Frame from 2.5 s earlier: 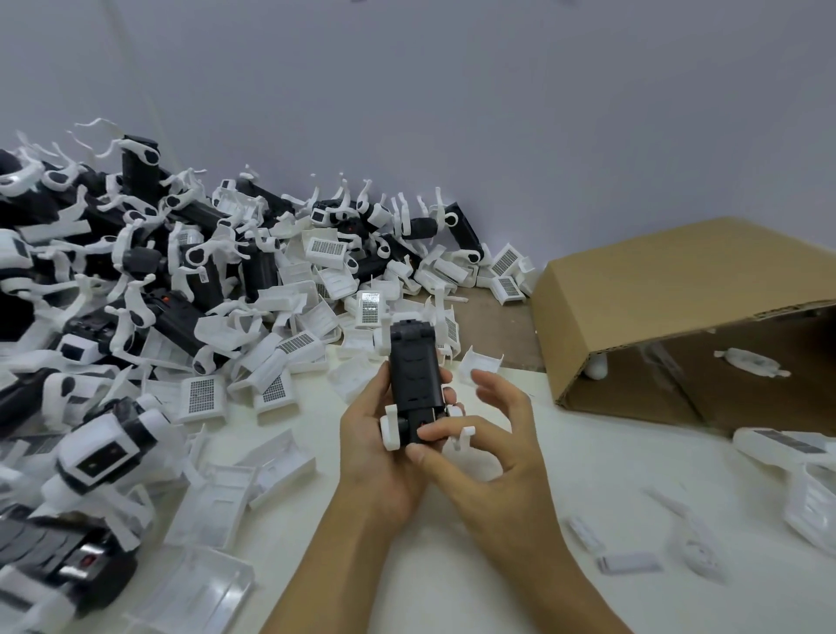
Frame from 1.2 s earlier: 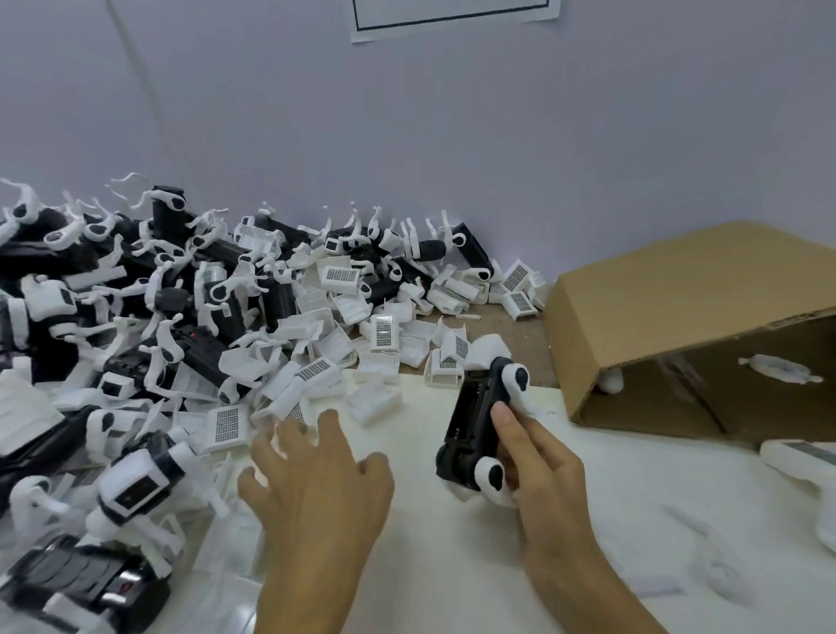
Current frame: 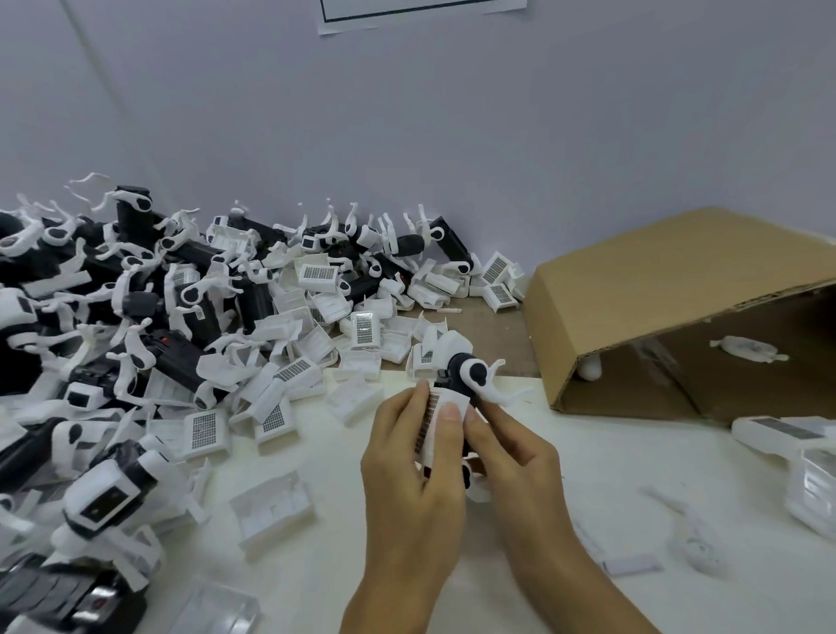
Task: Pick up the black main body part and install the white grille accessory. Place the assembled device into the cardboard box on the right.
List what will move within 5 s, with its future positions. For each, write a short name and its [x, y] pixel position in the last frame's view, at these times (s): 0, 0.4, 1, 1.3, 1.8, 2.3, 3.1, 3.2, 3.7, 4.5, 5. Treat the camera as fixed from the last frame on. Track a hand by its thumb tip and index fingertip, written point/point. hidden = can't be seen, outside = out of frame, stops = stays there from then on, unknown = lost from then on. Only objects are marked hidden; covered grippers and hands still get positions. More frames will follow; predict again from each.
black robot dog body with white legs: [455, 416] [447, 419] [472, 425] [467, 426] [526, 434] outside hidden hidden hidden hidden hidden
white grille cover: [440, 425] [433, 416] [470, 429] [463, 431] [515, 450] hidden hidden hidden hidden hidden hidden
black robot dog body with white legs: [200, 315] [200, 315] [200, 315] [200, 315] [200, 315] [200, 315] [200, 315] [200, 315] [201, 318] [448, 401] [430, 408]
left hand: [446, 397]/[448, 376] [451, 405]/[432, 380] [463, 422]/[470, 395] [462, 414]/[474, 400] [451, 399]/[485, 402] [460, 418]/[477, 424] [383, 391]/[390, 381] [341, 355]/[341, 342] [205, 297]/[203, 278] [411, 396]/[439, 413] [423, 394]/[408, 403]
right hand: [467, 414]/[448, 383] [465, 411]/[439, 392] [464, 403]/[447, 406] [475, 403]/[447, 406] [498, 452]/[570, 446] outside [461, 427]/[455, 449] [460, 425]/[456, 448] [457, 425]/[455, 452] [488, 404]/[484, 387] [413, 442]/[439, 415]

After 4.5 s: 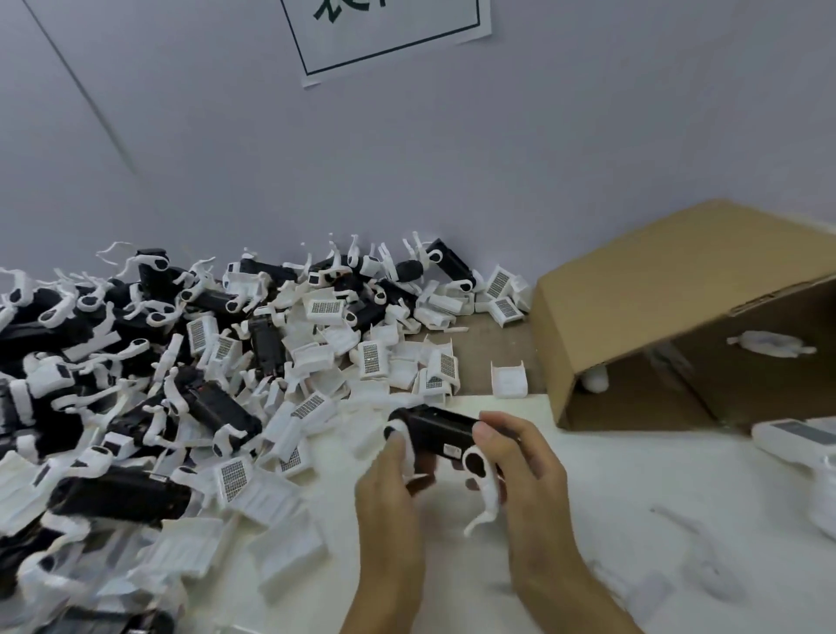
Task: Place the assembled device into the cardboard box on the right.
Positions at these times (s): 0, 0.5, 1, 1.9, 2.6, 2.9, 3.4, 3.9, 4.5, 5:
black robot dog body with white legs: [441, 433] [422, 442] [403, 432] [483, 462] [380, 436] [391, 436] [394, 436] [394, 436] [469, 443] [462, 454]
white grille cover: [287, 552] [287, 552] [287, 552] [287, 552] [287, 552] [287, 552] [287, 552] [287, 552] [348, 499] [414, 441]
left hand: [408, 429]/[438, 443] [416, 428]/[407, 435] [428, 432]/[401, 396] [506, 491]/[452, 440] [374, 428]/[417, 410] [384, 429]/[429, 412] [386, 427]/[435, 415] [384, 428]/[432, 416] [337, 496]/[323, 460] [436, 458]/[408, 427]
right hand: [474, 436]/[476, 415] [407, 478]/[434, 447] [403, 471]/[435, 415] [482, 408]/[507, 428] [387, 513]/[399, 454] [395, 509]/[394, 478] [394, 506]/[393, 471] [400, 503]/[404, 487] [478, 416]/[457, 424] [467, 409]/[446, 427]

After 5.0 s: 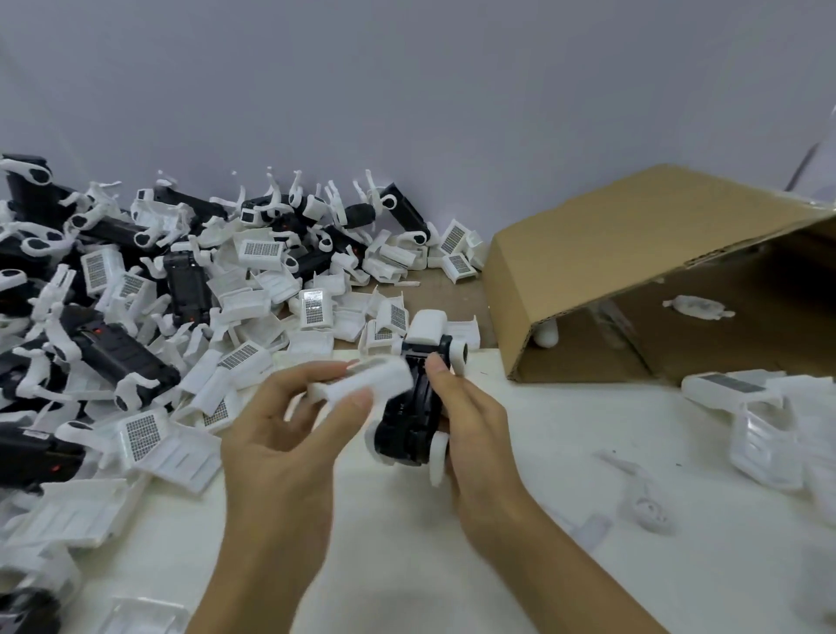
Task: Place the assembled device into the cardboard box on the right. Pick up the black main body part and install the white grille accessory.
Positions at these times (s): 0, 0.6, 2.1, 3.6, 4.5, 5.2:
black robot dog body with white legs: [415, 403] [398, 390] [460, 384] hidden hidden hidden
white grille cover: [366, 383] [369, 388] [439, 369] hidden hidden hidden
black robot dog body with white legs: [118, 356] [118, 356] [118, 356] [118, 356] [206, 261] [417, 373]
left hand: [388, 404]/[358, 369] [406, 407]/[373, 365] [342, 372]/[393, 378] [282, 339]/[291, 329] [226, 296]/[207, 242] [341, 365]/[394, 426]
right hand: [423, 355]/[398, 376] [414, 371]/[386, 363] [439, 381]/[464, 384] [396, 415]/[392, 439] [399, 388]/[392, 427] [448, 366]/[430, 352]

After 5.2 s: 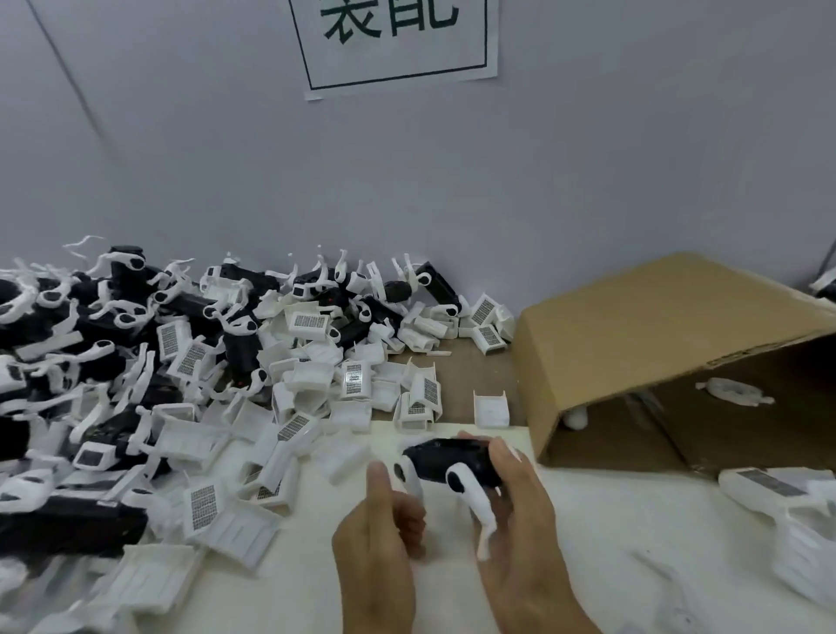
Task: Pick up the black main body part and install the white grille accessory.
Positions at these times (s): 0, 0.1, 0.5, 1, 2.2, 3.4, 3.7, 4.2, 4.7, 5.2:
black robot dog body with white legs: [451, 463] [421, 467] [420, 461] [419, 466] [452, 494] [385, 454] [382, 453] [383, 453] [407, 475] [438, 459]
white grille cover: [202, 507] [202, 507] [202, 507] [202, 507] [202, 507] [202, 507] [202, 507] [202, 507] [202, 507] [336, 446]
left hand: [382, 451]/[427, 509] [371, 453]/[427, 458] [427, 465]/[420, 449] [421, 452]/[429, 446] [486, 541]/[443, 465] [381, 440]/[424, 433] [377, 445]/[417, 433] [373, 443]/[420, 433] [355, 453]/[368, 436] [358, 462]/[349, 446]
right hand: [480, 457]/[462, 436] [421, 488]/[439, 448] [420, 482]/[422, 447] [400, 503]/[414, 446] [447, 460]/[461, 446] [383, 525]/[385, 507] [379, 521]/[379, 499] [383, 519]/[382, 505] [431, 469]/[445, 430] [459, 456]/[461, 437]

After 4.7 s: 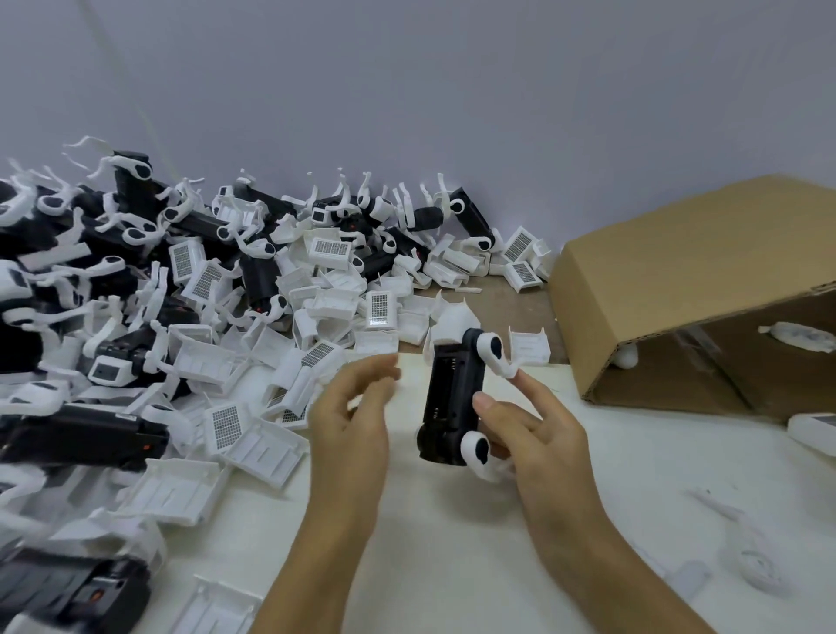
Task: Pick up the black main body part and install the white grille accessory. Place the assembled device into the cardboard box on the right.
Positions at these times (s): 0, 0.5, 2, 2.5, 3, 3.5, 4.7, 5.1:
black robot dog body with white legs: [452, 399] [478, 387] [473, 384] [469, 387] [455, 394] [478, 417] [511, 457] hidden
white grille cover: [226, 425] [372, 369] [330, 388] stops
white grille cover: hidden hidden [433, 395] [430, 397] [438, 391] [476, 417] [507, 443] hidden
left hand: [389, 378]/[404, 359] [393, 387]/[384, 368] [415, 410]/[450, 354] [454, 396]/[444, 360] [477, 401]/[430, 351] [489, 395]/[500, 410] [391, 396]/[358, 356] unknown
right hand: [476, 396]/[489, 358] [502, 387]/[502, 368] [482, 392]/[468, 368] [474, 396]/[464, 368] [487, 391]/[449, 377] [492, 384]/[456, 399] [486, 431]/[510, 464] unknown

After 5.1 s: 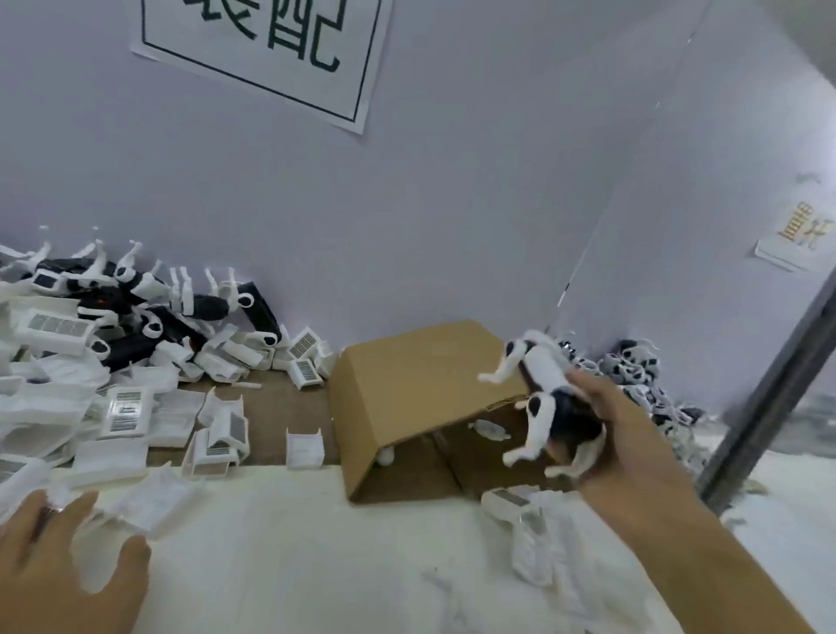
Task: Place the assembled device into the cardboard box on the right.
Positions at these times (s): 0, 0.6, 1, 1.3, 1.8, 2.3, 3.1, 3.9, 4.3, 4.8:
black robot dog body with white legs: [206, 307] [206, 307] [206, 307] [206, 307] [222, 331] [292, 470] [192, 524] [231, 544] [213, 536] [138, 526]

